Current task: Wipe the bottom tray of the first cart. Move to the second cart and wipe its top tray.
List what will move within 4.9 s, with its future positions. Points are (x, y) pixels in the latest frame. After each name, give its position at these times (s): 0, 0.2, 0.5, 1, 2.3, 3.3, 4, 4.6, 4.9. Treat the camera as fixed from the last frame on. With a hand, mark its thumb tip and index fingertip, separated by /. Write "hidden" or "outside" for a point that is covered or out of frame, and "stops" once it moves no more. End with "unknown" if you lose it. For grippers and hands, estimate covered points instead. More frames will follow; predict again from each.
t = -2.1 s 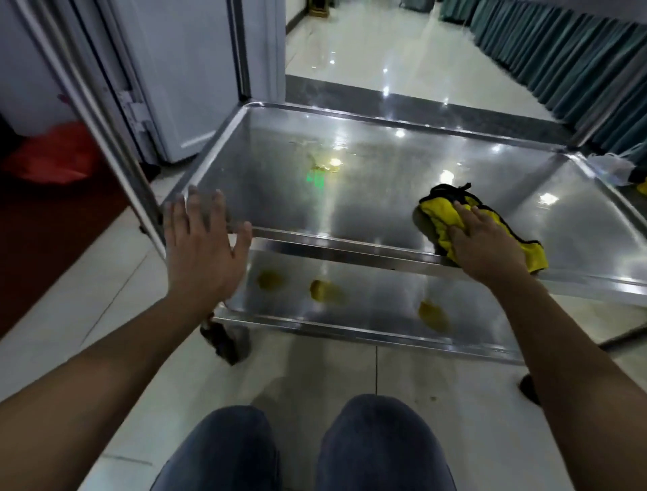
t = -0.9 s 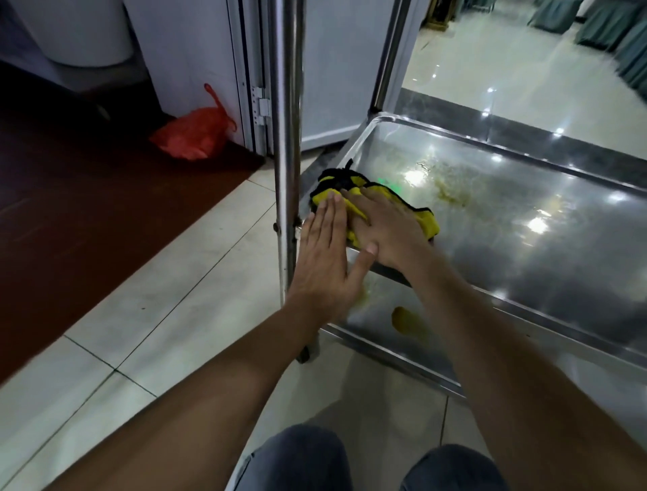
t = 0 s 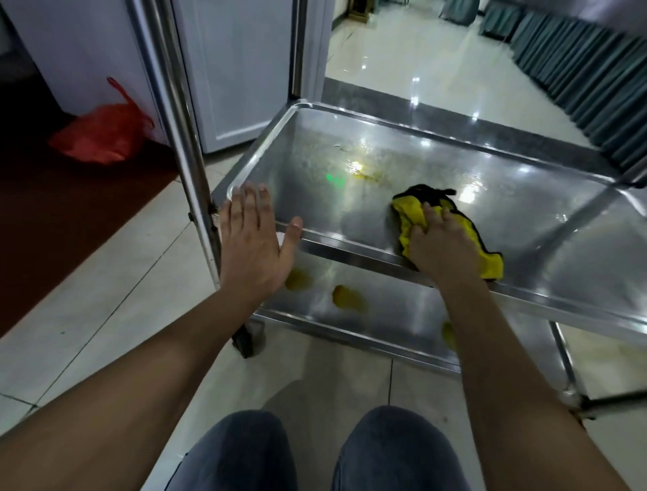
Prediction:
yellow cleaning cloth with black trim: (441, 229) (362, 206) (514, 242) (433, 223) outside (609, 311) outside hidden hidden
left hand: (294, 222)/(259, 184) (293, 222)/(259, 185) (295, 223)/(259, 187) (411, 255)/(393, 216) (526, 294)/(504, 257) (489, 307)/(496, 267) unknown
right hand: (405, 221)/(414, 199) (348, 207)/(349, 184) (495, 236)/(501, 217) (414, 220)/(420, 196) (644, 278)/outside (594, 299)/(606, 284) outside unknown

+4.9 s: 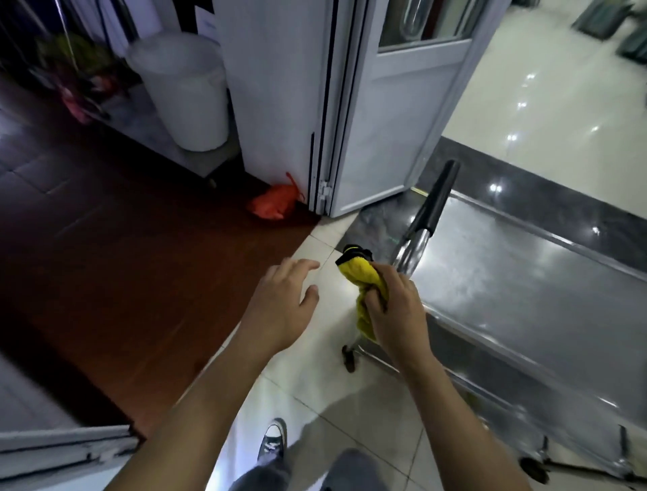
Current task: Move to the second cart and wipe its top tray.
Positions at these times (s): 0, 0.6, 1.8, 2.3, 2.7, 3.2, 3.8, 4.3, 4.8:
yellow cleaning cloth with black trim: (367, 289) (367, 167) (489, 103) (553, 119) (595, 132) (605, 185) (600, 223) (586, 258) (590, 337)
left hand: (313, 286)/(318, 265) (332, 151)/(340, 140) (478, 71)/(487, 73) (557, 79)/(566, 84) (607, 103)/(615, 109) (633, 162)/(636, 171) (631, 210)/(626, 218) (607, 253)/(604, 262) (589, 313)/(609, 328)
right hand: (370, 289)/(370, 265) (369, 164)/(373, 154) (490, 102)/(501, 98) (557, 118)/(570, 118) (598, 132)/(614, 135) (605, 184)/(616, 193) (602, 223)/(605, 234) (588, 258)/(591, 267) (592, 333)/(593, 344)

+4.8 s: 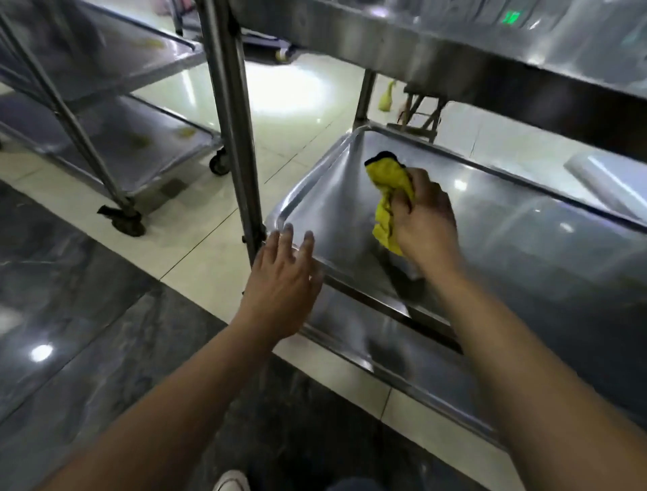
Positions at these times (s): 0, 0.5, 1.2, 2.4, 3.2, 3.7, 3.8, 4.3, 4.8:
yellow cleaning cloth with black trim: (393, 198) (338, 227) (358, 209) (456, 236) (477, 267) (634, 362) outside outside outside
left hand: (322, 271)/(309, 228) (320, 274)/(296, 234) (325, 273)/(297, 232) (396, 296)/(381, 253) (433, 311)/(415, 271) (545, 336)/(522, 291) (570, 343)/(555, 297) (577, 355)/(553, 302) (585, 350)/(556, 292)
right hand: (402, 193)/(408, 178) (322, 234)/(313, 208) (342, 207)/(337, 181) (440, 233)/(432, 210) (455, 261)/(457, 236) (613, 345)/(626, 315) (636, 352)/outside outside outside

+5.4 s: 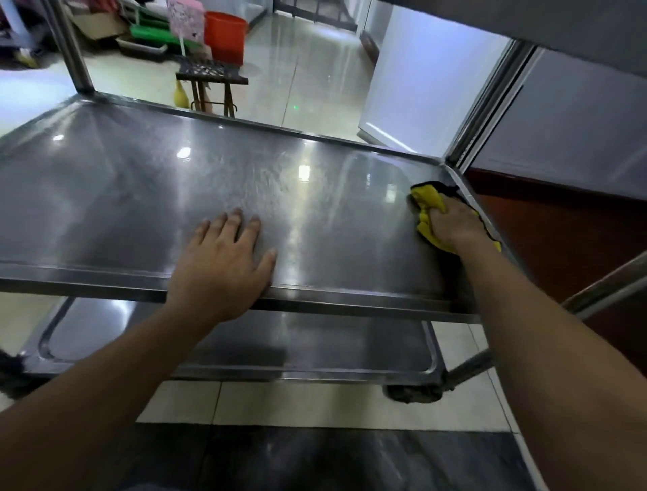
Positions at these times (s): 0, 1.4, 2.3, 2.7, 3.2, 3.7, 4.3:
yellow cleaning cloth with black trim: (449, 218) (465, 272) (481, 263) (471, 243) (443, 242) (401, 241) (150, 195)
left hand: (270, 248)/(253, 215) (397, 287)/(389, 249) (400, 284)/(388, 247) (397, 282)/(379, 241) (394, 280)/(377, 234) (37, 236)/(7, 202) outside
right hand: (434, 208)/(437, 201) (450, 263)/(446, 241) (454, 254)/(456, 233) (442, 232)/(449, 221) (425, 231)/(428, 221) (379, 225)/(373, 218) (108, 185)/(117, 166)

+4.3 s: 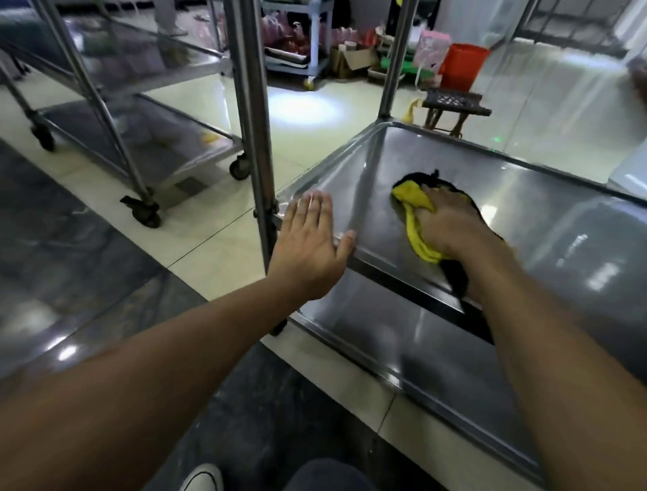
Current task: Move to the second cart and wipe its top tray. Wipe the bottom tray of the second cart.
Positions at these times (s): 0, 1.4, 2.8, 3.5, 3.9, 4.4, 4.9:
yellow cleaning cloth with black trim: (437, 218) (441, 283) (337, 315) (372, 319) (445, 361) (448, 348) (557, 416)
left hand: (350, 229)/(325, 192) (297, 266)/(287, 221) (312, 359)/(308, 320) (310, 359)/(308, 322) (318, 358)/(311, 327) (320, 354)/(309, 326) (451, 427)/(459, 394)
right hand: (413, 202)/(416, 186) (425, 270)/(433, 241) (328, 319)/(318, 300) (358, 312)/(371, 292) (433, 346)/(451, 333) (443, 342)/(456, 325) (539, 398)/(563, 384)

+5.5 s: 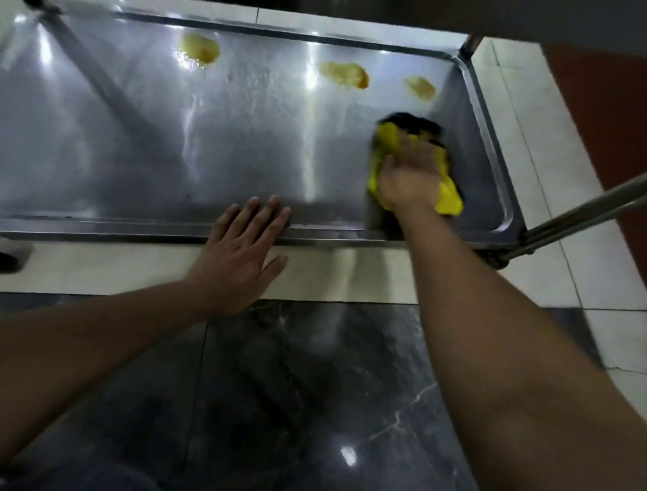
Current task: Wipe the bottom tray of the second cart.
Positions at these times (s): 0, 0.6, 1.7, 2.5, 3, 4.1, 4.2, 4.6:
yellow cleaning cloth with black trim: (413, 167) (445, 194) (352, 183) (258, 201) (138, 208) (64, 141) (58, 122) (104, 120)
left hand: (284, 256)/(282, 208) (287, 256)/(285, 208) (287, 254)/(285, 205) (41, 223)/(23, 187) outside outside outside outside
right hand: (391, 156)/(406, 134) (426, 189)/(437, 162) (333, 183)/(344, 148) (226, 204)/(233, 164) (111, 219)/(109, 187) (32, 141)/(17, 108) (20, 128)/(18, 98) (74, 129)/(71, 94)

